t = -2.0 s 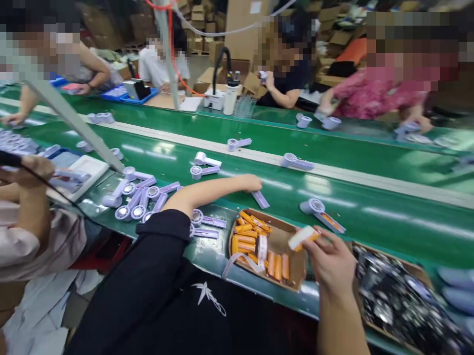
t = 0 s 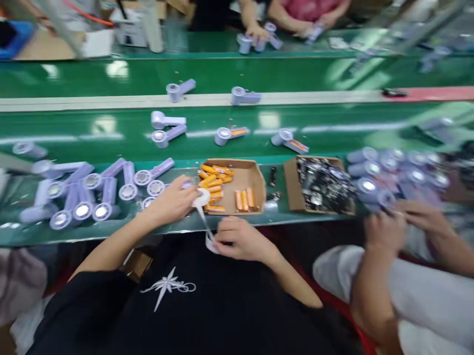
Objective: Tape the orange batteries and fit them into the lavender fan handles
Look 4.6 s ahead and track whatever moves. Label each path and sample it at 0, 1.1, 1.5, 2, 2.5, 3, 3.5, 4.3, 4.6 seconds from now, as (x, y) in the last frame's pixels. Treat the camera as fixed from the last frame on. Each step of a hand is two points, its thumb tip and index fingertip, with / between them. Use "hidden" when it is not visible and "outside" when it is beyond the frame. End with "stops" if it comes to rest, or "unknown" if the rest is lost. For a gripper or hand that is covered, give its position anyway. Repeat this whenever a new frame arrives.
white tape roll: (201, 198) (196, 218) (177, 218) (173, 218) (198, 198) (208, 205) (212, 212) (220, 214) (219, 215)
orange battery: hidden hidden (229, 187) (256, 182) (244, 198) (247, 194) (247, 201) (248, 195) (231, 208)
left hand: (194, 199)/(198, 200) (195, 223)/(195, 222) (184, 215)/(184, 217) (168, 216)/(171, 224) (192, 213)/(198, 210) (201, 218)/(210, 215) (196, 216)/(214, 220) (209, 222)/(219, 225) (208, 220)/(215, 223)
right hand: (213, 243)/(216, 248) (221, 208)/(219, 205) (231, 186)/(226, 185) (271, 174)/(264, 177) (253, 186)/(247, 194) (259, 176)/(251, 182) (237, 206)/(238, 190) (237, 193)/(241, 182) (220, 210)/(217, 198)

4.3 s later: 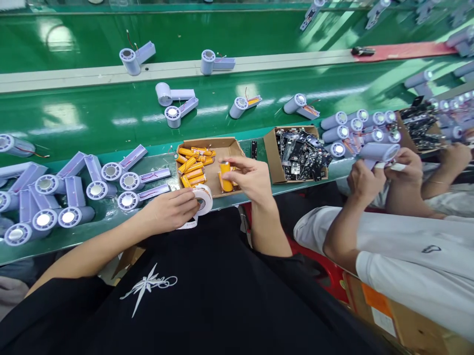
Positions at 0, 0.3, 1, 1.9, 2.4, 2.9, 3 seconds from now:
white tape roll: (201, 200) (201, 201) (223, 211) (199, 170) stops
lavender fan housing: (180, 112) (180, 112) (180, 112) (210, 113) (215, 116) stops
orange battery: (226, 177) (211, 193) (280, 137) (258, 114) (229, 110) hidden hidden
left hand: (191, 210)/(202, 211) (190, 208)/(198, 210) (211, 207)/(217, 202) (215, 120)/(210, 119) (219, 115)/(212, 120) (222, 109)/(217, 116) (222, 108)/(217, 116)
right hand: (214, 177)/(218, 163) (200, 196)/(196, 184) (263, 143)/(280, 135) (243, 121)/(248, 107) (223, 118)/(222, 107) (219, 124)/(218, 117) (218, 123)/(217, 118)

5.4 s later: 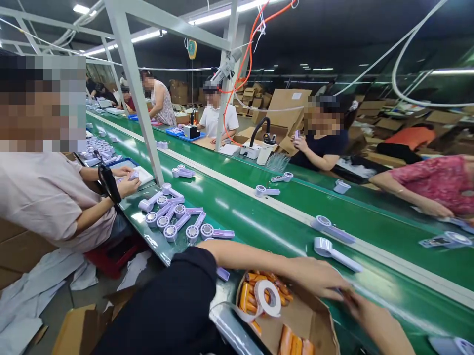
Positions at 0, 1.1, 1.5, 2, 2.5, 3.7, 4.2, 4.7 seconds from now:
white tape roll: (267, 297) (244, 284) (227, 268) (240, 288) (245, 290) (267, 294) stops
lavender fan housing: (337, 291) (350, 279) stops
lavender fan housing: (335, 252) (335, 252) (335, 252) (335, 252) (335, 252) (335, 252) (396, 274) hidden
orange battery: hidden hidden (260, 295) (294, 304) (262, 280) outside outside (317, 271)
left hand: (335, 299)/(340, 300) (232, 281)/(241, 290) (219, 273)/(224, 275) (228, 286)/(240, 297) (228, 282)/(245, 303) (388, 272)/(379, 254) (345, 253)/(346, 241) unknown
right hand: (337, 289)/(330, 292) (234, 340)/outside (260, 303)/(260, 295) (302, 314)/(307, 306) (251, 279)/(255, 279) outside outside (307, 272)/(314, 259)

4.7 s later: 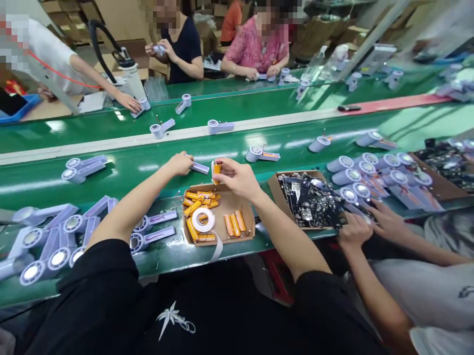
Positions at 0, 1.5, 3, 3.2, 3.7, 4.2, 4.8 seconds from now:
white tape roll: (203, 220) (196, 213) (206, 232) (204, 236) (214, 254) (211, 243) (220, 236)
orange battery: hidden hidden (216, 209) (211, 221) (214, 231) (220, 229) (244, 201)
right hand: (213, 177)/(213, 163) (216, 261)/(221, 268) (222, 211)/(219, 209) (215, 225)/(208, 220) (224, 224)/(223, 216) (216, 245)/(218, 240) (246, 199)/(236, 188)

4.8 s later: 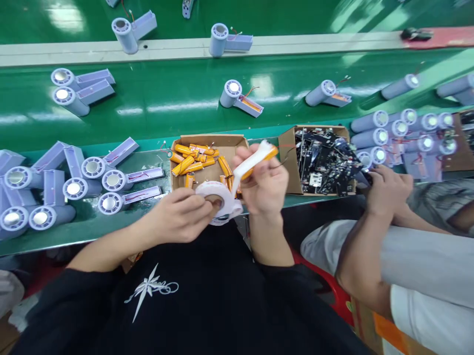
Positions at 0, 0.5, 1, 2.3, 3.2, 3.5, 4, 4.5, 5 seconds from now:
white tape roll: (215, 202) (207, 189) (190, 191) (190, 191) (190, 191) (190, 191) (185, 191) (174, 203) (187, 198)
lavender fan housing: (107, 161) (107, 161) (113, 156) (176, 118) (179, 111) (213, 105) stops
orange battery: (257, 163) (292, 142) (269, 172) (182, 104) (209, 108) (223, 109) stops
orange battery: hidden hidden hidden hidden hidden hidden hidden (207, 177) (220, 178)
left hand: (206, 204)/(215, 209) (202, 204)/(210, 196) (123, 166)/(118, 162) (179, 122)/(181, 121) (184, 93)/(189, 94) (196, 170)/(192, 168) (183, 204)/(189, 196) (166, 216)/(173, 211) (177, 207)/(193, 207)
right hand: (260, 159)/(243, 143) (298, 141)/(300, 125) (276, 173)/(283, 159) (184, 114)/(184, 103) (187, 126)/(188, 119) (206, 195)/(220, 191) (219, 263)/(218, 257) (201, 186)/(203, 183) (210, 186)/(212, 179)

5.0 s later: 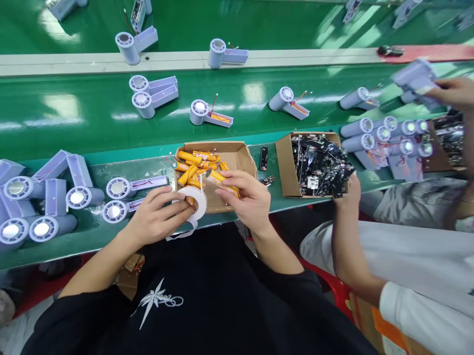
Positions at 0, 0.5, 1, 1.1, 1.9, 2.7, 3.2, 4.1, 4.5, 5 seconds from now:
white tape roll: (192, 203) (198, 208) (201, 204) (201, 198) hidden hidden hidden hidden hidden hidden
lavender fan housing: (134, 185) (134, 185) (134, 185) (134, 185) (129, 186) (138, 141) (144, 140) (157, 139) (140, 119) (133, 119)
orange battery: (225, 182) (211, 189) (219, 195) (226, 181) (266, 176) (152, 136) (160, 137) (176, 138) (156, 115) (154, 113)
left hand: (183, 212)/(200, 212) (189, 215)/(200, 217) (193, 210)/(206, 212) (199, 208)/(209, 208) (131, 190)/(134, 190) (139, 134)/(140, 135) (145, 130)/(148, 130) (156, 129)/(158, 129) (136, 116)/(141, 118) (150, 192)/(150, 181)
right hand: (215, 190)/(218, 184) (217, 197)/(205, 199) (212, 202)/(206, 180) (216, 189)/(216, 166) (262, 179)/(275, 161) (144, 141)/(137, 132) (154, 147)/(147, 140) (159, 138)/(166, 139) (187, 98)/(190, 75) (190, 100)/(191, 79)

